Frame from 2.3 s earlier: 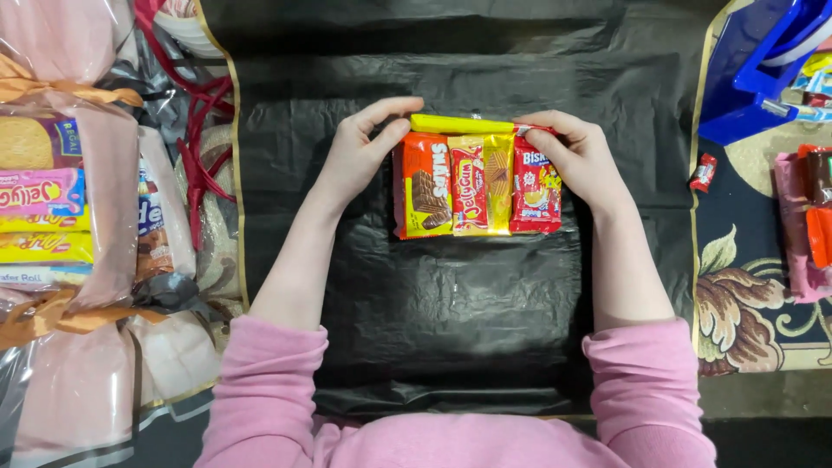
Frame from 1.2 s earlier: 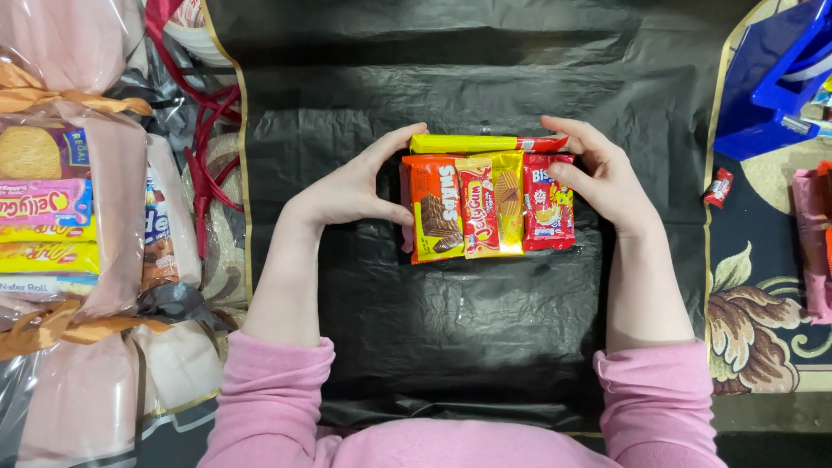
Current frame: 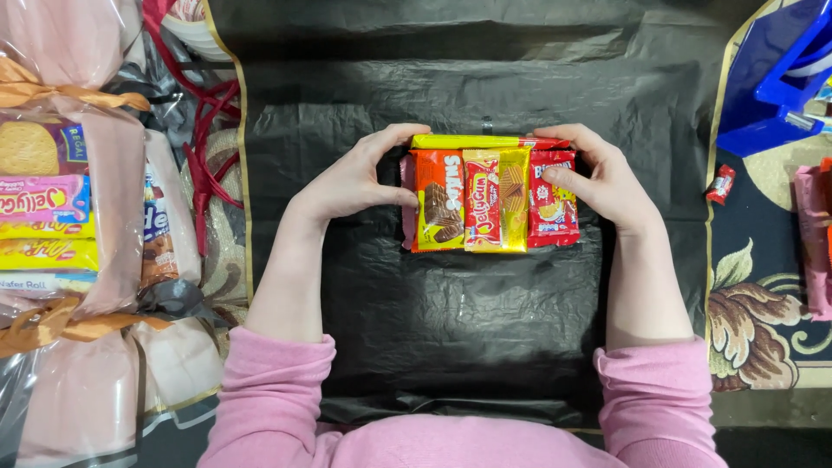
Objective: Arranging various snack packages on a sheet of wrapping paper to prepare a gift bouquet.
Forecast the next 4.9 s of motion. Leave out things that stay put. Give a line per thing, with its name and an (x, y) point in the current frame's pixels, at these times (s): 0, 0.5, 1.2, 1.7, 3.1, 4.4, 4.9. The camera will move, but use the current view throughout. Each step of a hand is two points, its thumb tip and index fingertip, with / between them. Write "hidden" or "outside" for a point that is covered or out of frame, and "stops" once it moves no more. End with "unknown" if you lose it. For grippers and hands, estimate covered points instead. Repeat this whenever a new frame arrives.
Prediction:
left hand: (419, 208)/(429, 133) (417, 210)/(427, 129) (426, 211)/(427, 137) (422, 201)/(429, 138) (415, 145)/(434, 131) (424, 149)/(435, 115) (423, 153)/(434, 130)
right hand: (539, 173)/(537, 130) (537, 176)/(538, 128) (541, 179)/(543, 126) (613, 113)/(607, 101) (556, 139)/(544, 135) (551, 143)/(539, 134) (549, 144)/(537, 139)

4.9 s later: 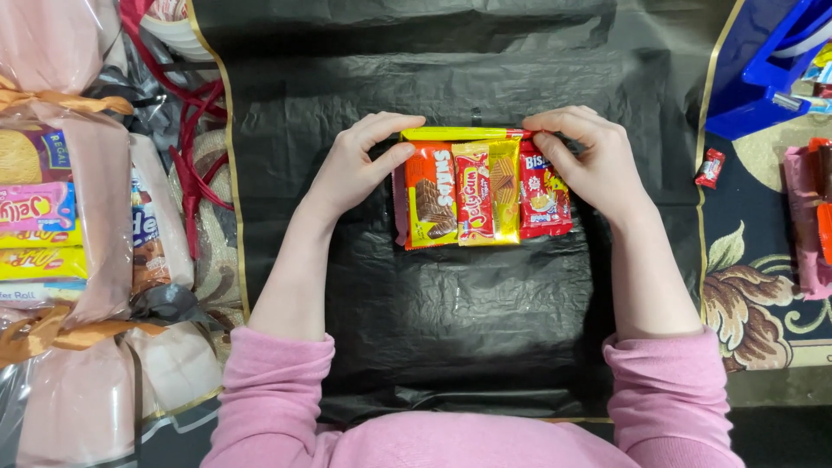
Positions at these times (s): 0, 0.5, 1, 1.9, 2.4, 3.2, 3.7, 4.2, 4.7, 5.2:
long yellow and red wafer pack: (476, 134) (477, 134) (477, 126) (482, 118) (483, 116) (476, 138) (479, 138) (479, 139) (479, 134) (482, 132)
left hand: (413, 147)/(423, 124) (412, 146)/(424, 129) (407, 137)/(419, 114) (401, 113)/(386, 93) (402, 127)/(404, 110) (402, 162)/(398, 160) (414, 182)/(407, 136) (419, 197)/(401, 146) (423, 172)/(411, 117) (402, 134)/(407, 123)
right hand: (539, 135)/(527, 130) (541, 132)/(528, 127) (544, 125)/(530, 118) (564, 96)/(564, 91) (546, 125)/(541, 103) (550, 138)/(527, 132) (538, 164)/(523, 127) (532, 164)/(522, 131) (535, 154)/(527, 117) (725, 79)/(715, 65)

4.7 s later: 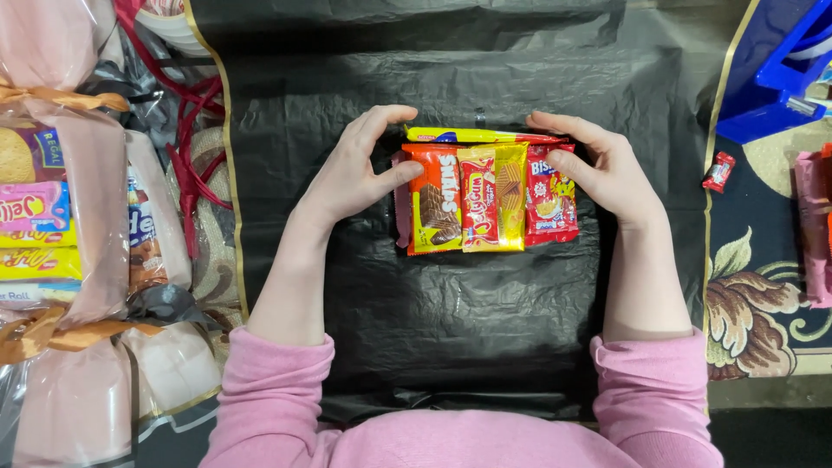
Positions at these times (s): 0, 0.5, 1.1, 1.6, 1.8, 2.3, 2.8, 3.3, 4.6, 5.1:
strip of clear tape: hidden hidden hidden (761, 200) (733, 221) (695, 237) (690, 237) (678, 227) (470, 105) (474, 110)
left hand: (426, 174)/(415, 116) (406, 135)/(411, 124) (599, 145)/(592, 157) (716, 171)/(697, 184) (770, 150)/(751, 165) (777, 130)/(753, 143) (768, 136)/(755, 141) (759, 113)/(769, 99) (424, 129)/(428, 134) (430, 138)/(417, 136)
right hand: (542, 157)/(535, 119) (740, 82)/(731, 68) (828, 86)/outside (752, 236)/(744, 260) (707, 274)/(703, 302) (677, 312)/(666, 321) (664, 306)/(657, 310) (665, 309)/(650, 316) (536, 72)/(537, 92) (533, 94)/(535, 109)

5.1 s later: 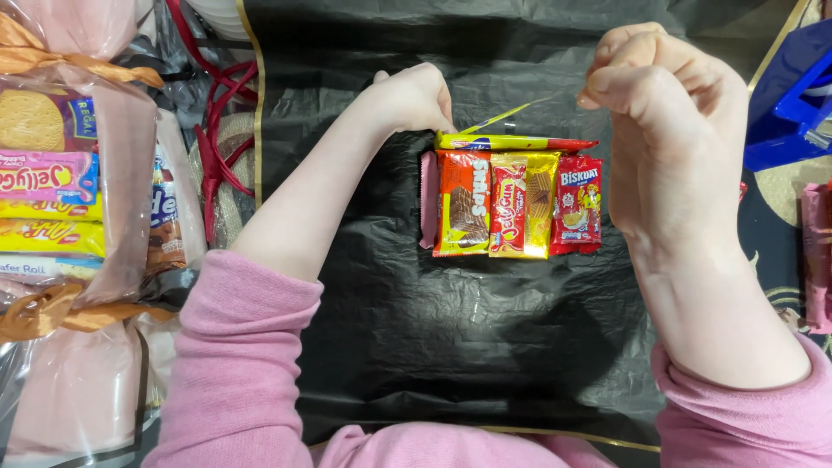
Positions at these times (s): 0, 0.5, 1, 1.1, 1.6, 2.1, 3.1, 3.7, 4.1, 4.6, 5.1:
strip of clear tape: (516, 109) (514, 132) (506, 180) (501, 202) (486, 232) (473, 246) (466, 246) (466, 248) (466, 249) (466, 246) (472, 252)
left hand: (456, 137)/(443, 134) (411, 128)/(458, 131) (449, 143)/(458, 141) (447, 145)/(456, 142) (446, 167)/(455, 142) (457, 151)/(457, 148) (472, 180)/(462, 138) (466, 242)/(464, 205) (465, 247)/(464, 201) (462, 247)/(468, 200) (448, 244)/(471, 199)
right hand: (603, 92)/(604, 106) (594, 132)/(592, 142) (557, 224)/(566, 234) (547, 253)/(554, 262) (516, 312)/(522, 322) (485, 324)/(490, 337) (477, 319)/(481, 335) (477, 311)/(475, 323) (469, 310)/(463, 304) (467, 301)/(459, 291) (469, 296)/(452, 291)

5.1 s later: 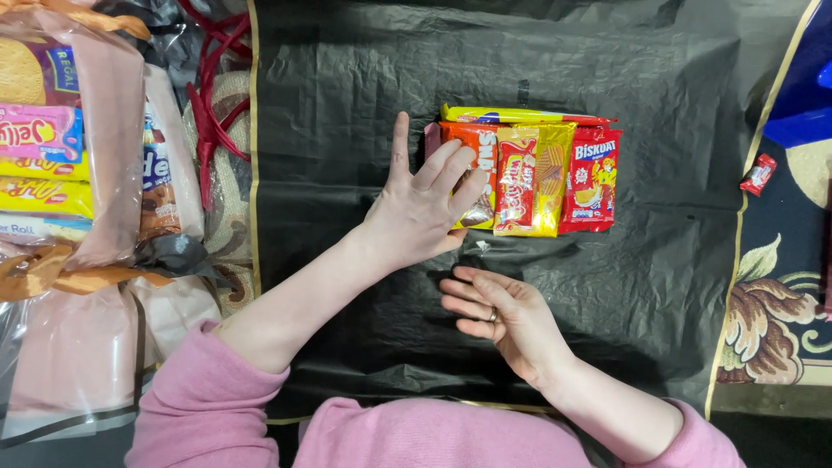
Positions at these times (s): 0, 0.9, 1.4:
left hand: (452, 221)/(478, 174) (483, 253)/(470, 169) (474, 168)/(466, 107)
right hand: (472, 276)/(455, 270) (547, 261)/(530, 252) (609, 134)/(594, 121)

